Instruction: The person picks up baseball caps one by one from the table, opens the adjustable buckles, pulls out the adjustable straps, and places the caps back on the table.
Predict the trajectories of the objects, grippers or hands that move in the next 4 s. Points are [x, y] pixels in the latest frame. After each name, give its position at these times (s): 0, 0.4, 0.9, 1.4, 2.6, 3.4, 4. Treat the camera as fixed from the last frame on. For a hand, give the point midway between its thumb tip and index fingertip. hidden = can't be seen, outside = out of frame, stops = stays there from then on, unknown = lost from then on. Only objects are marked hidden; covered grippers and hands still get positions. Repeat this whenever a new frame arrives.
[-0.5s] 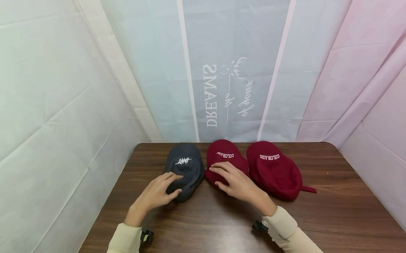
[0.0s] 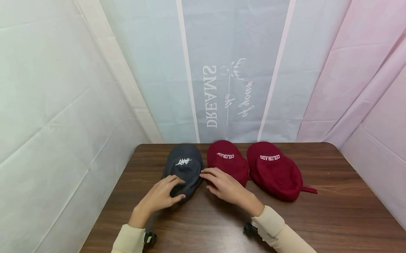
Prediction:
left hand: [187, 192] [187, 195] [184, 197] [184, 193] [180, 174] [178, 162] [181, 158]
right hand: [207, 183] [201, 185] [198, 187] [200, 185] [197, 174] [195, 165] [199, 162]

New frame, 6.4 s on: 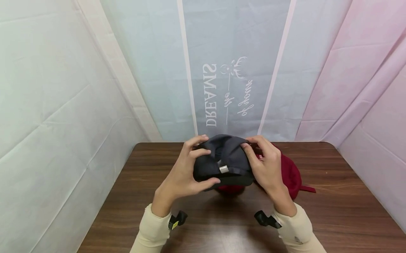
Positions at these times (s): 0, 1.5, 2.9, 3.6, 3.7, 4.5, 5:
dark gray baseball cap: [224, 161] [222, 173] [228, 175] [231, 177] [231, 178] [231, 187] [231, 187]
left hand: [217, 166] [216, 154] [222, 158] [231, 160] [233, 159] [232, 157] [230, 157]
right hand: [247, 144] [240, 161] [239, 158] [239, 159] stops

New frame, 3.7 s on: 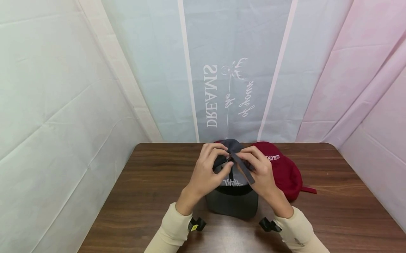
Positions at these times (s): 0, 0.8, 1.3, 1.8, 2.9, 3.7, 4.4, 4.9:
dark gray baseball cap: [232, 179] [232, 188] [232, 189] [232, 189] [232, 187] [232, 189] stops
left hand: [234, 161] [233, 159] [231, 159] [226, 157] [230, 162] [230, 162] [227, 161] [226, 161]

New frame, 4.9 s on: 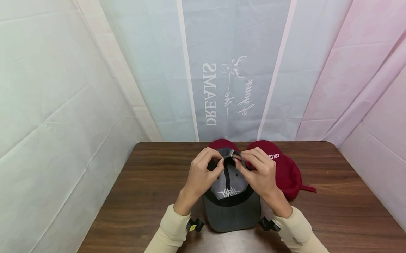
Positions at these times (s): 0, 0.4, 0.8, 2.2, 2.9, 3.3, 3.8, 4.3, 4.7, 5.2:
dark gray baseball cap: [231, 190] [231, 191] [231, 192] [230, 197] [230, 198] [230, 199] stops
left hand: [225, 160] [222, 160] [220, 160] [234, 158] [232, 157] [232, 158] [229, 157] [227, 156] [224, 157] [223, 157]
right hand: [241, 159] [243, 156] [246, 154] [240, 158] [240, 158] [240, 159] [244, 158] [247, 157] [250, 155] [250, 155]

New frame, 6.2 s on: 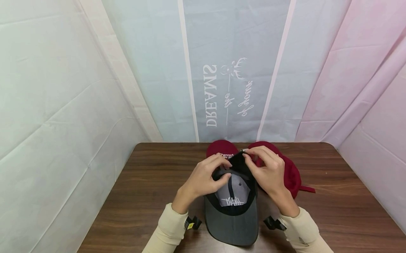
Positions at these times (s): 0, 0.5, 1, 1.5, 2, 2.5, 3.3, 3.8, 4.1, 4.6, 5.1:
dark gray baseball cap: [232, 200] [231, 200] [232, 200] [231, 200] [230, 201] [226, 200] [219, 191] [212, 185] [207, 182] [204, 182] [200, 179]
left hand: [233, 173] [233, 171] [230, 163] [233, 164] [227, 162] [220, 156] [208, 150] [199, 147] [194, 146] [188, 146] [181, 146]
right hand: [249, 154] [248, 155] [246, 156] [245, 159] [243, 160] [241, 161] [236, 167] [236, 172] [234, 179] [230, 179] [225, 177]

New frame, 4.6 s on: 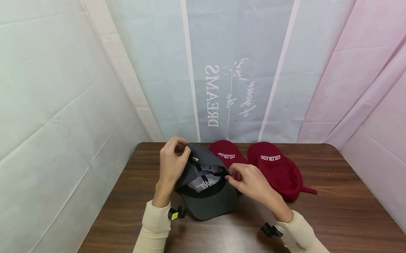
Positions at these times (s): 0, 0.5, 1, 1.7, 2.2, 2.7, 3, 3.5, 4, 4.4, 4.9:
dark gray baseball cap: [206, 182] [202, 178] [195, 172] [190, 158] [185, 152] [181, 148] [180, 148] [182, 152] [184, 155] [185, 159] [186, 164]
left hand: [190, 146] [182, 145] [176, 144] [167, 140] [165, 140] [162, 140] [162, 142] [166, 149] [171, 155] [175, 160] [179, 172]
right hand: [231, 179] [227, 177] [222, 171] [213, 160] [210, 155] [206, 151] [206, 150] [207, 151] [208, 153] [206, 154] [201, 161]

